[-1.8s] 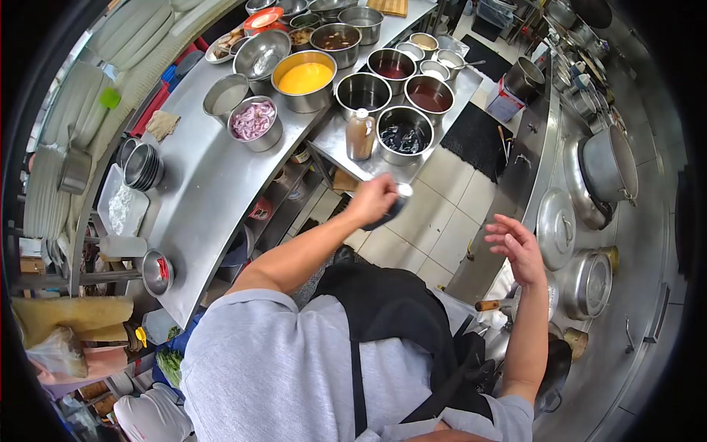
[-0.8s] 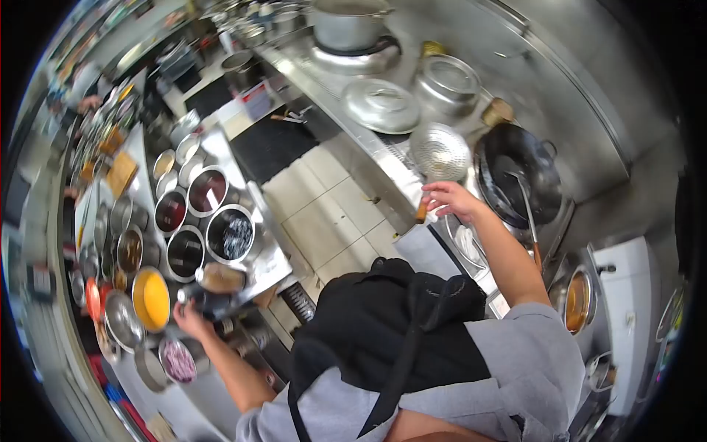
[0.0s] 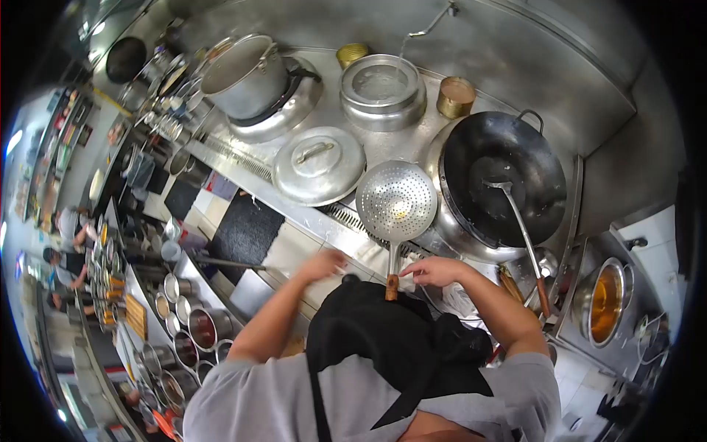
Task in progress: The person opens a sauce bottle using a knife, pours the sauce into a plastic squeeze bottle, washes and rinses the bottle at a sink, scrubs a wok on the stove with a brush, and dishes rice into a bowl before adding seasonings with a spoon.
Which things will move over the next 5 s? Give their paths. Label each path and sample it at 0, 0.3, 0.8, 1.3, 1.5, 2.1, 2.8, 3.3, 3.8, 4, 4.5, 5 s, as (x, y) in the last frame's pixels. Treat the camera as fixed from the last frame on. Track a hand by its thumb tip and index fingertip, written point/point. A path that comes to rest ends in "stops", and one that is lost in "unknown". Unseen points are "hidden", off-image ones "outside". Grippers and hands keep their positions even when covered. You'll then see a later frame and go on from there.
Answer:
left hand: (333, 273)/(337, 269) (377, 235)/(382, 238) (420, 50)/(424, 53) (403, 48)/(406, 50) (405, 41)/(410, 52) (378, 135)/(381, 131) (341, 222)/(342, 217) (287, 274)/(288, 271) (298, 280)/(301, 278) (302, 287)/(304, 284) (310, 387)/(309, 382) (242, 407)/(237, 410)
right hand: (417, 280)/(402, 274) (429, 223)/(422, 210) (393, 80)/(389, 78) (406, 49)/(407, 47) (396, 45)/(395, 49) (400, 117)/(399, 105) (498, 341)/(499, 334) (508, 318)/(506, 313) (448, 269)/(446, 264) (437, 253)/(434, 248) (411, 276)/(405, 274) (376, 310)/(370, 308)

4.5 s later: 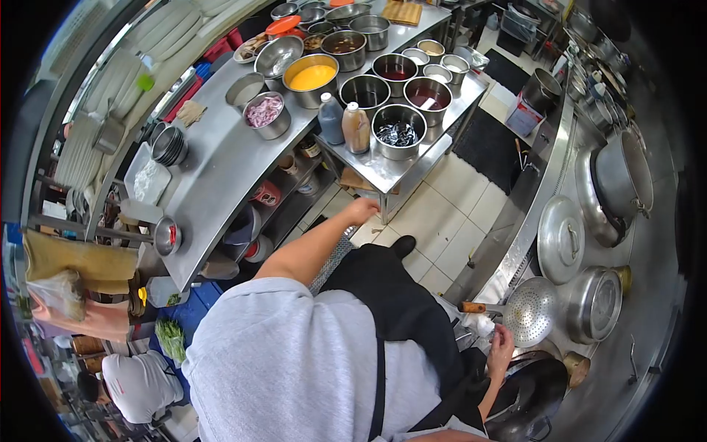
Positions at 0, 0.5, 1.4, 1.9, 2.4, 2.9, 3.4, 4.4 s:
squeeze bottle of brown sauce: (356, 128) (357, 126) (358, 128) (352, 131) (433, 166) (471, 269) (359, 438) outside
left hand: (377, 211)/(379, 210) (357, 130)/(350, 122) (370, 120)/(364, 120) (347, 112)/(347, 118) (454, 154)/(441, 151) (488, 278)/(486, 268) outside outside
right hand: (497, 334)/(497, 328) (486, 306)/(485, 299) (500, 278)/(499, 274) (505, 275)/(504, 270) (494, 344)/(498, 339) (320, 393)/(327, 391) (231, 388)/(236, 389) outside

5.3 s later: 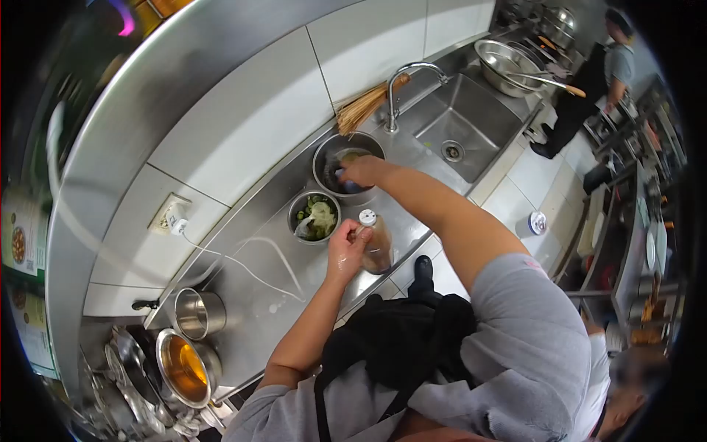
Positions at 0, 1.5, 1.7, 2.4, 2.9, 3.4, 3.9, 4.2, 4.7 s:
squeeze bottle of brown sauce: (374, 242) (461, 46) (464, 49) (477, 36) (467, 45) (464, 49) (460, 35) (465, 44) (462, 45)
blue and green sponge: (347, 179) (486, 36) (479, 28) (498, 39) (485, 12) (476, 15) (491, 31) (473, 15) (472, 19)
left hand: (369, 230)/(364, 235) (441, 19)/(447, 30) (443, 18)/(447, 29) (461, 21)/(448, 21) (472, 45)/(446, 34) (462, 45)/(443, 36) (464, 31)/(441, 25) (470, 39)/(447, 35) (462, 41)/(447, 38)
right hand: (352, 181)/(341, 180) (480, 42)/(476, 31) (475, 28)/(469, 19) (496, 40)/(482, 37) (476, 10)/(468, 2) (469, 14)/(461, 14) (485, 43)/(481, 26) (470, 11)/(464, 1) (468, 14)/(456, 21)

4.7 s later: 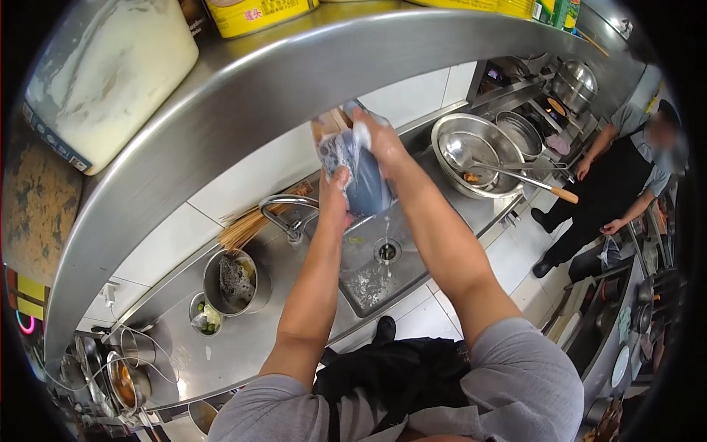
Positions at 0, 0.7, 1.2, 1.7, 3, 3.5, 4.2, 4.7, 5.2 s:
squeeze bottle of brown sauce: (352, 162) (353, 155) (359, 143) (355, 141) (380, 193) (382, 189) (388, 200) (366, 223) (338, 248)
blue and green sponge: (366, 122) (367, 147) (391, 145) (401, 168) (395, 158) (399, 169) (419, 173) (402, 248) (246, 277)
left hand: (342, 163)/(338, 148) (354, 169)/(342, 136) (364, 147)/(341, 120) (375, 166)/(329, 138) (398, 210)/(359, 168) (404, 210)/(361, 161) (402, 212)/(368, 168) (378, 235)/(347, 205) (354, 261)/(336, 244)
right hand: (355, 116)/(348, 124) (357, 153)/(368, 117) (400, 133)/(378, 133) (394, 165)/(397, 162) (386, 165)/(395, 144) (395, 179)/(405, 161) (409, 183)/(408, 167) (390, 260)/(381, 242) (246, 268)/(247, 253)

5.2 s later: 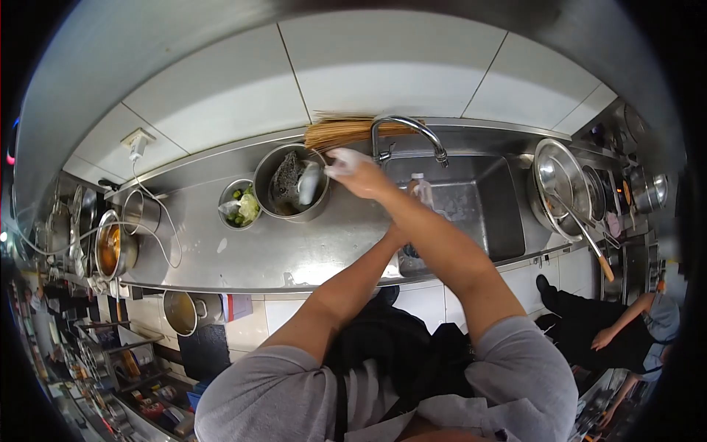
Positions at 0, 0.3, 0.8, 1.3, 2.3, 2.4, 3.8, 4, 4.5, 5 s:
squeeze bottle of brown sauce: (420, 199) (418, 226) (430, 206) (439, 204) (432, 208) (430, 204) (443, 218) (445, 215) (447, 200) (436, 197)
left hand: (432, 220)/(417, 194) (432, 231)/(406, 204) (439, 222)/(420, 194) (446, 191)/(445, 174) (428, 169)/(417, 158) (430, 179)/(414, 168) (439, 183)/(437, 178) (447, 183)/(445, 177) (457, 172)/(448, 167) (437, 172)/(429, 157)
right hand: (330, 174)/(335, 158) (394, 151)/(396, 144) (435, 164)/(437, 168) (445, 190)/(444, 188) (427, 163)/(429, 167) (430, 156)/(432, 161) (441, 168)/(442, 154) (445, 157)/(433, 154) (456, 184)/(457, 181) (443, 167)/(439, 170)

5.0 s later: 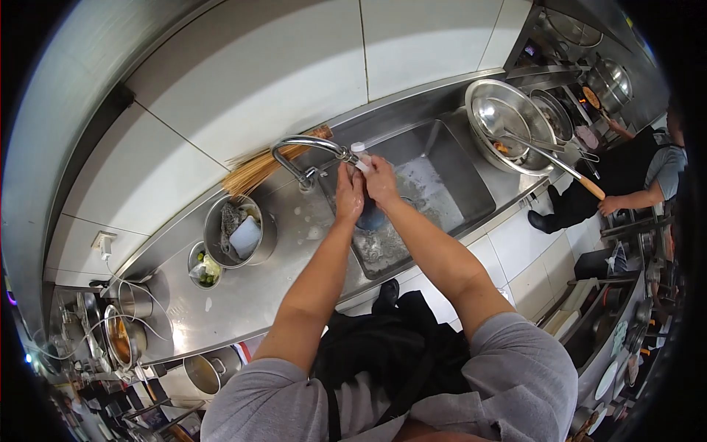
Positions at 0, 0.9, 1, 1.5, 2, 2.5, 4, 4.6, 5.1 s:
squeeze bottle of brown sauce: (367, 193) (383, 197) (385, 196) (410, 205) (413, 234) (337, 290) outside outside (140, 438)
left hand: (356, 170)/(346, 157) (378, 176)/(375, 171) (379, 170)/(379, 169) (325, 169)/(337, 173) (329, 190)/(331, 188) (264, 373)/(263, 372) outside outside outside
right hand: (362, 161)/(361, 165) (379, 187)/(380, 178) (380, 189)/(381, 180) (418, 200)/(418, 189) (425, 227)/(425, 221) (340, 281)/(340, 265) outside outside (137, 440)/(137, 437)

